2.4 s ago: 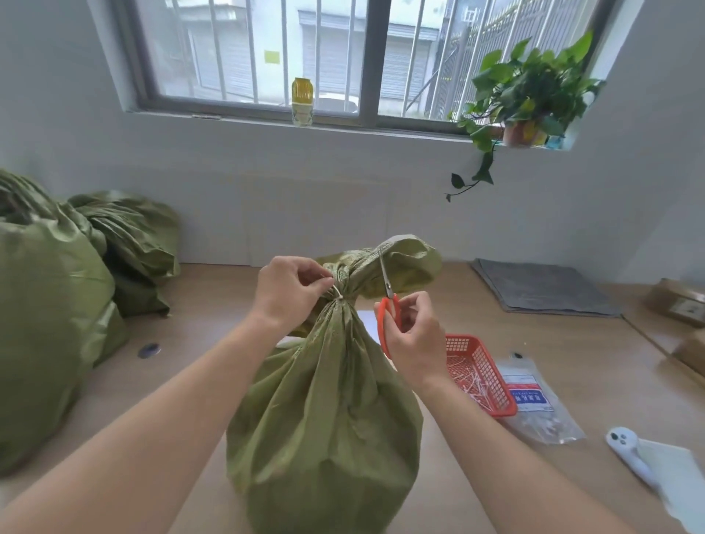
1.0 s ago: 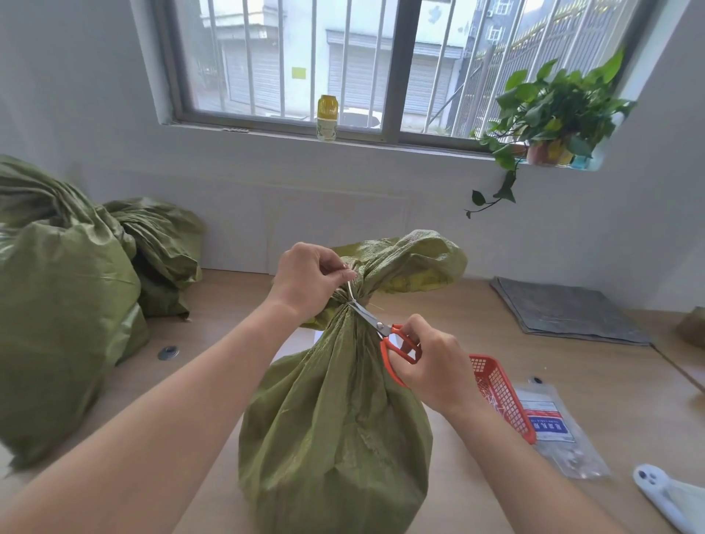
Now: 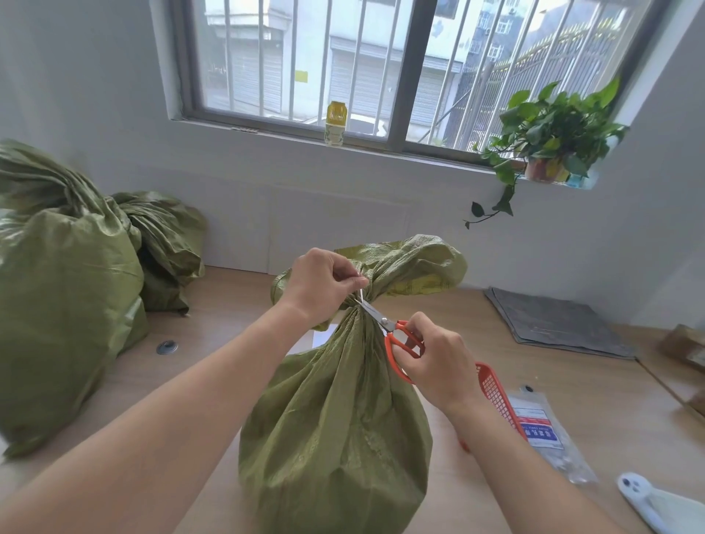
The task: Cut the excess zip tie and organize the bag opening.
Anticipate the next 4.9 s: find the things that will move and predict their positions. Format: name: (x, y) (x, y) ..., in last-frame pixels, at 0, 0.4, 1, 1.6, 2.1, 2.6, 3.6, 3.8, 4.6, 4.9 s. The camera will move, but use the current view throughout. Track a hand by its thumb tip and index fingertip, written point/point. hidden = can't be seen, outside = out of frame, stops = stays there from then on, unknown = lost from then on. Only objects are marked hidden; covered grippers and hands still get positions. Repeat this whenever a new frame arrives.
red-handled scissors: (391, 328) (391, 327) (388, 327) (388, 326) (386, 325) (386, 322) (487, 356) (524, 378) (557, 470) (546, 499)
white zip tie tail: (361, 294) (362, 294) (359, 292) (362, 290) (363, 289) (366, 287) (464, 318) (506, 344) hidden hidden
left hand: (366, 282)/(361, 282) (369, 282)/(364, 282) (365, 280)/(359, 279) (368, 279)/(363, 278) (370, 277)/(364, 276) (369, 270)/(362, 270) (462, 313)/(464, 312) (500, 338)/(506, 338) (517, 406)/(521, 402) (517, 414)/(519, 412)
right hand: (392, 342)/(407, 341) (392, 342)/(407, 341) (388, 342)/(403, 340) (390, 341)/(406, 338) (389, 339)/(406, 340) (391, 336)/(403, 336) (493, 365)/(502, 365) (531, 387)/(540, 391) (562, 474)/(572, 480) (548, 508)/(563, 509)

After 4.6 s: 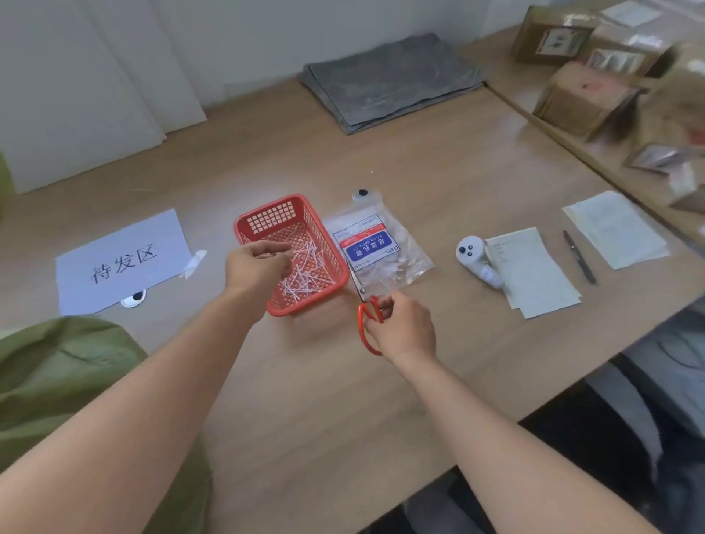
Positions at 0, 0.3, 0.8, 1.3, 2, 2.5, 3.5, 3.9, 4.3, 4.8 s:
green woven bag: (72, 380) (72, 380) (72, 380) (72, 380) (72, 380) (72, 380) (29, 378) (31, 283) (22, 137) (97, 13)
red-handled scissors: (366, 302) (372, 327) (378, 348) (379, 354) (379, 354) hidden hidden hidden hidden hidden
left hand: (291, 258)/(290, 252) (306, 261)/(308, 256) (295, 275)/(306, 265) (296, 260)/(301, 251) outside unknown
right hand: (361, 312)/(375, 311) (367, 342)/(381, 336) (383, 358)/(390, 352) (365, 297)/(375, 312) outside outside outside outside outside outside

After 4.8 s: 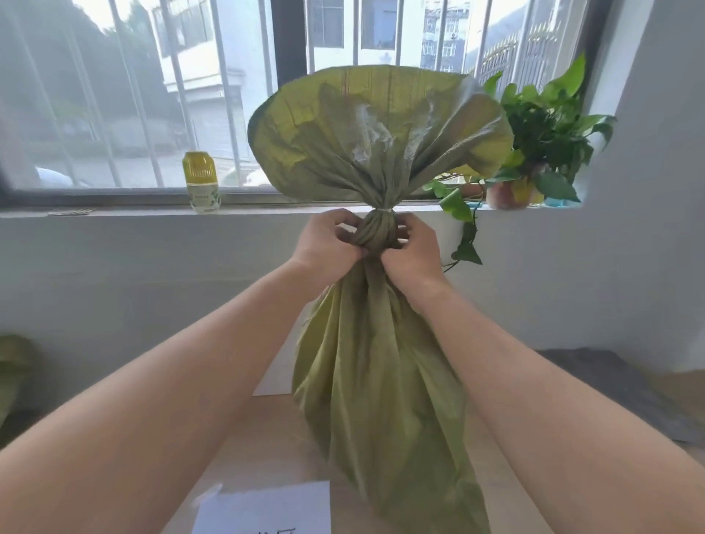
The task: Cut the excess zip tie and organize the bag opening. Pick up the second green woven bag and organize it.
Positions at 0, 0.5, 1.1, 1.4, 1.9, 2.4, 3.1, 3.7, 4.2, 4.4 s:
green woven bag: (380, 352) (396, 404) (388, 415) (317, 412) stops
left hand: (363, 256)/(366, 233) (382, 326)/(368, 318) (349, 325)/(342, 320) (242, 336)/(260, 340) unknown
right hand: (381, 256)/(382, 224) (405, 331)/(403, 311) (378, 330)/(387, 302) (326, 339)/(346, 309) unknown

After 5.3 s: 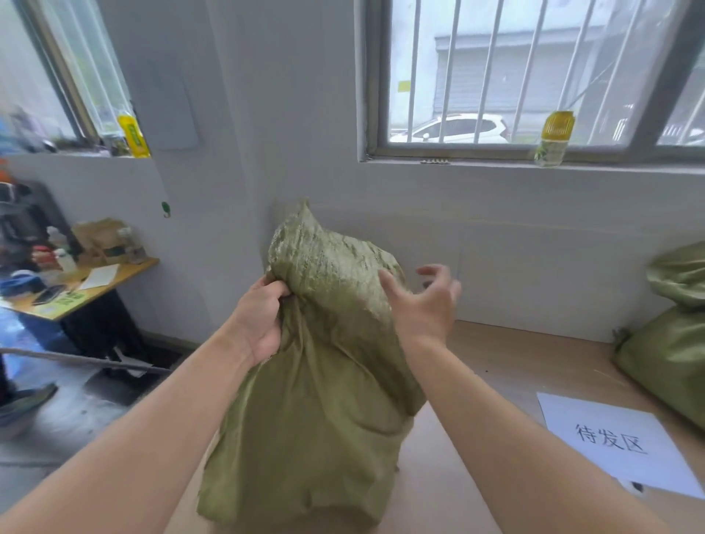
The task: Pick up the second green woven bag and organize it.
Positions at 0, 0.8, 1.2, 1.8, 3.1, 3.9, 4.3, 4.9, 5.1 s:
green woven bag: (314, 391) (452, 486) outside outside outside outside outside outside outside
left hand: (295, 291)/(310, 271) (429, 348)/(456, 316) (619, 379)/(646, 319) outside outside (637, 354)/(674, 355) (686, 277)/(652, 282) (659, 271)/(646, 265) outside
right hand: (381, 267)/(413, 272) (603, 346)/(598, 338) outside outside outside outside outside outside outside

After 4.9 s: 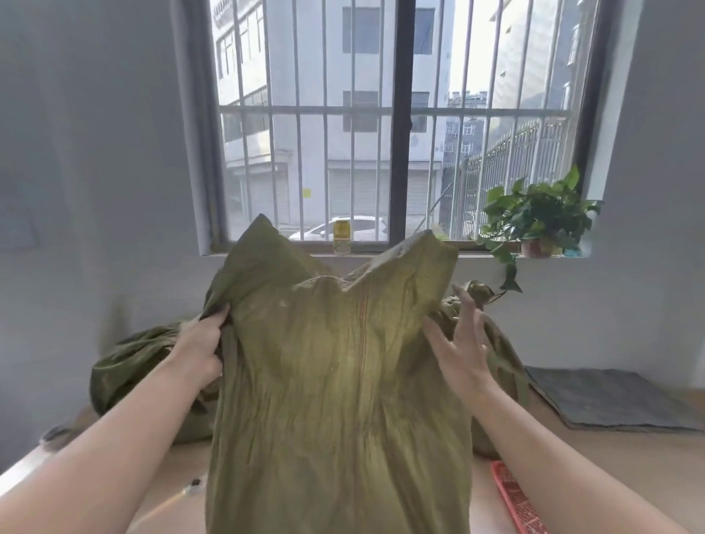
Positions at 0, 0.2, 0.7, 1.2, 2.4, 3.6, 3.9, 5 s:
green woven bag: (342, 418) (340, 412) (341, 417) (349, 406) (347, 388) (364, 378) (372, 385) (382, 379)
left hand: (232, 304)/(243, 303) (249, 294)/(255, 290) (254, 310)/(261, 304) (236, 321)/(241, 319) (259, 283)/(265, 278) (309, 333)/(308, 313) (318, 334)/(329, 309) (333, 317)/(338, 312)
right hand: (421, 318)/(451, 285) (379, 318)/(409, 309) (435, 300)/(427, 289) (421, 329)/(428, 326) (438, 265)/(432, 275) (393, 324)/(411, 305) (409, 310)/(413, 304) (395, 329)/(407, 310)

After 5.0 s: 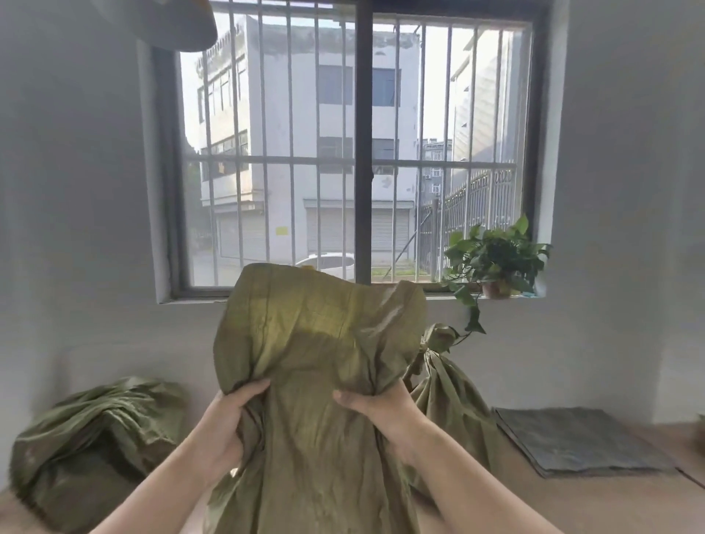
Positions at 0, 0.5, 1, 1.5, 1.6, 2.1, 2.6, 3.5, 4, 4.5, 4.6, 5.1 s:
green woven bag: (322, 451) (315, 471) (321, 483) (322, 505) (324, 509) (329, 514) (323, 531) outside outside outside outside outside
left hand: (271, 384)/(279, 376) (289, 369)/(293, 370) (296, 370)/(314, 373) (311, 370)/(320, 373) (327, 388)/(338, 385) (328, 411)/(329, 385) (346, 463)/(327, 416) (320, 497)/(323, 509) (337, 502)/outside (340, 511)/outside (340, 516)/outside (348, 529)/outside
right hand: (334, 395)/(351, 371) (343, 382)/(338, 377) (330, 381)/(323, 365) (308, 372)/(315, 367) (301, 380)/(312, 371) (304, 395)/(304, 392) (319, 388)/(297, 404) (292, 411)/(296, 422) (279, 432)/(306, 431) (315, 408)/(326, 434) (322, 410)/(329, 435) (333, 425)/(332, 437)

